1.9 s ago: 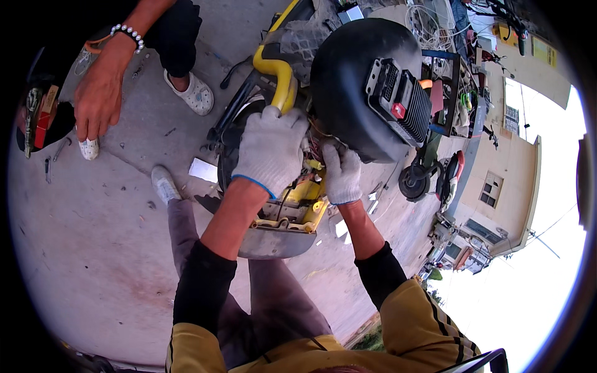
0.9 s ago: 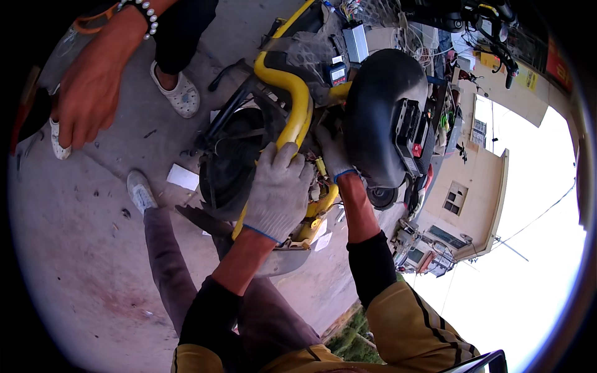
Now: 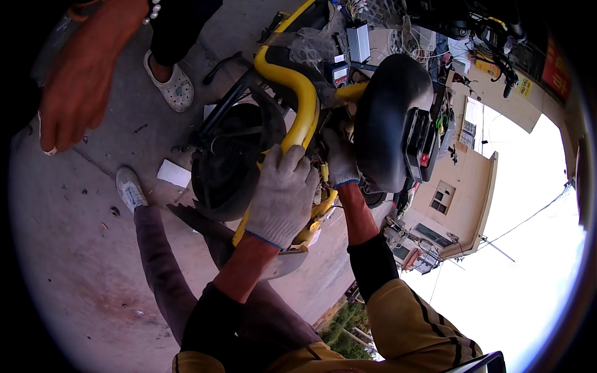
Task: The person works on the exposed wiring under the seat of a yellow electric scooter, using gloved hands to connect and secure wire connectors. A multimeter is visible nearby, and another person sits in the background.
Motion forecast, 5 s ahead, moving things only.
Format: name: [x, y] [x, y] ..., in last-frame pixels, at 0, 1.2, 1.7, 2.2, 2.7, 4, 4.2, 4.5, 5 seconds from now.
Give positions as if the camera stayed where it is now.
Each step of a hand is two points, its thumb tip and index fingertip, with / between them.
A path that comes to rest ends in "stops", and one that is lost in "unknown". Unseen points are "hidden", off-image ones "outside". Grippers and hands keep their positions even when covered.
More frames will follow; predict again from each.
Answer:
small black connector box with wires: hidden hidden [337, 165] [331, 177] [326, 180] [341, 184] [342, 185] [340, 187] [343, 191]
left hand: [310, 186]/[307, 171] [306, 183]/[305, 175] [300, 184]/[306, 172] [295, 202]/[309, 179] [293, 197]/[309, 174] [288, 193]/[306, 163] [282, 188]/[302, 158] [280, 186]/[301, 157] [275, 182]/[287, 157]
right hand: [322, 132]/[324, 122] [333, 151]/[340, 138] [338, 174]/[346, 159] [332, 188]/[336, 176] [337, 183]/[331, 170] [344, 193]/[345, 178] [341, 195]/[347, 179] [339, 195]/[347, 183] [343, 201]/[352, 200]

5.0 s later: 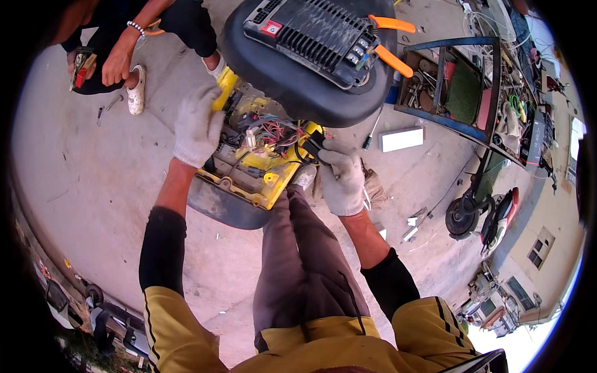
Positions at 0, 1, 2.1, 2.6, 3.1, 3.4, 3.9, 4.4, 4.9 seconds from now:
small black connector box with wires: [314, 145] [313, 158] [323, 148] [322, 131] [320, 119] [325, 122] [323, 122] stops
left hand: [215, 112]/[216, 88] [289, 152]/[309, 145] [320, 151]/[318, 133] [314, 147]/[322, 123] [324, 129]/[314, 107] [327, 135]/[315, 111] [329, 138]/[314, 112] [332, 147]/[316, 114] [339, 141]/[317, 114]
right hand: [325, 164]/[323, 156] [334, 172]/[336, 153] [329, 164]/[333, 163] [324, 139]/[325, 146] [332, 133]/[318, 131] [331, 136]/[322, 133] [330, 138]/[321, 129] [328, 141]/[306, 110] [328, 136]/[313, 115]

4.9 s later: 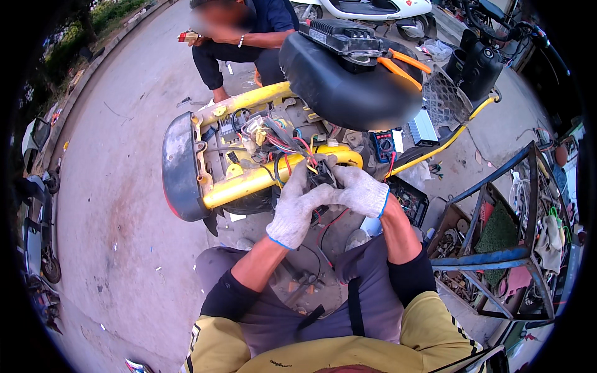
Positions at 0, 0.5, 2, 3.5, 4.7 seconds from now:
left hand: [331, 189]/[323, 159] [316, 172]/[327, 157] [332, 156]/[336, 169] [333, 160]/[334, 169] [301, 165]/[329, 163]
right hand: [324, 198]/[322, 175] [319, 198]/[333, 194] [321, 190]/[314, 188] [323, 194]/[324, 192] [310, 202]/[326, 196]

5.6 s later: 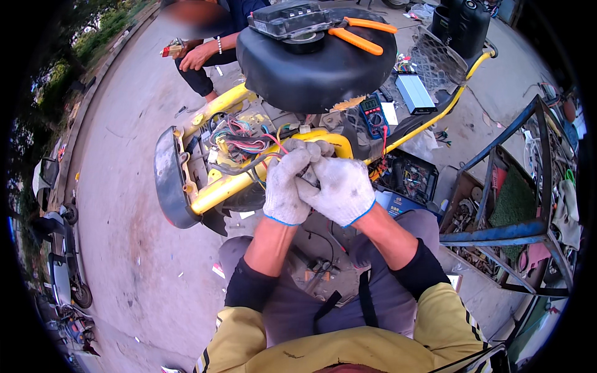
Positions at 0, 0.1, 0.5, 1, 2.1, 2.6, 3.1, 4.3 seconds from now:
small black connector box with wires: [307, 173] [306, 172] [300, 173] [300, 174] [299, 154] [302, 152] [301, 152] [310, 158]
left hand: [304, 152]/[306, 155] [303, 150]/[304, 157] [299, 146]/[298, 159] [297, 143]/[302, 158] [301, 192]/[292, 178] [297, 184]/[296, 164] [280, 174]/[281, 141] [295, 160]/[298, 147]
right hand: [297, 181]/[312, 169] [298, 182]/[313, 170] [296, 185]/[311, 172] [299, 187]/[315, 176] [302, 172]/[310, 148] [299, 173]/[309, 153] [310, 179]/[300, 167] [307, 185]/[313, 169]

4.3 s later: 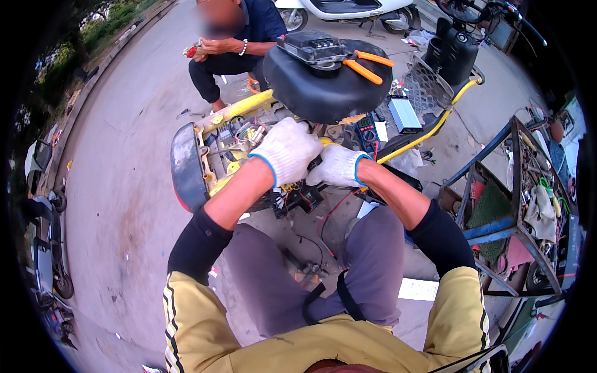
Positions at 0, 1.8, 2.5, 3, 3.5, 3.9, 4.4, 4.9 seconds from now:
right hand: [311, 184]/[315, 172] [302, 180]/[312, 173] [310, 168]/[312, 168] [311, 175]/[318, 170] [300, 187]/[305, 181] [312, 169]/[313, 168] [309, 181]/[314, 174] [309, 177]/[315, 176]

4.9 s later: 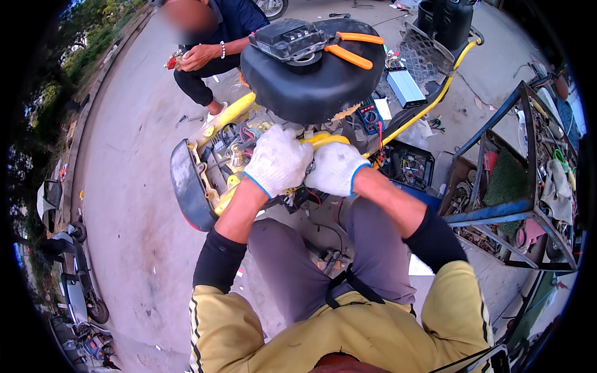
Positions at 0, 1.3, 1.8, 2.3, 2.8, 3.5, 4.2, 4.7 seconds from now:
right hand: [311, 176]/[319, 171] [301, 194]/[311, 178] [309, 186]/[317, 179] [312, 180]/[317, 176] [304, 191]/[309, 183] [310, 194]/[317, 182] [316, 194]/[323, 181] [313, 193]/[323, 180]

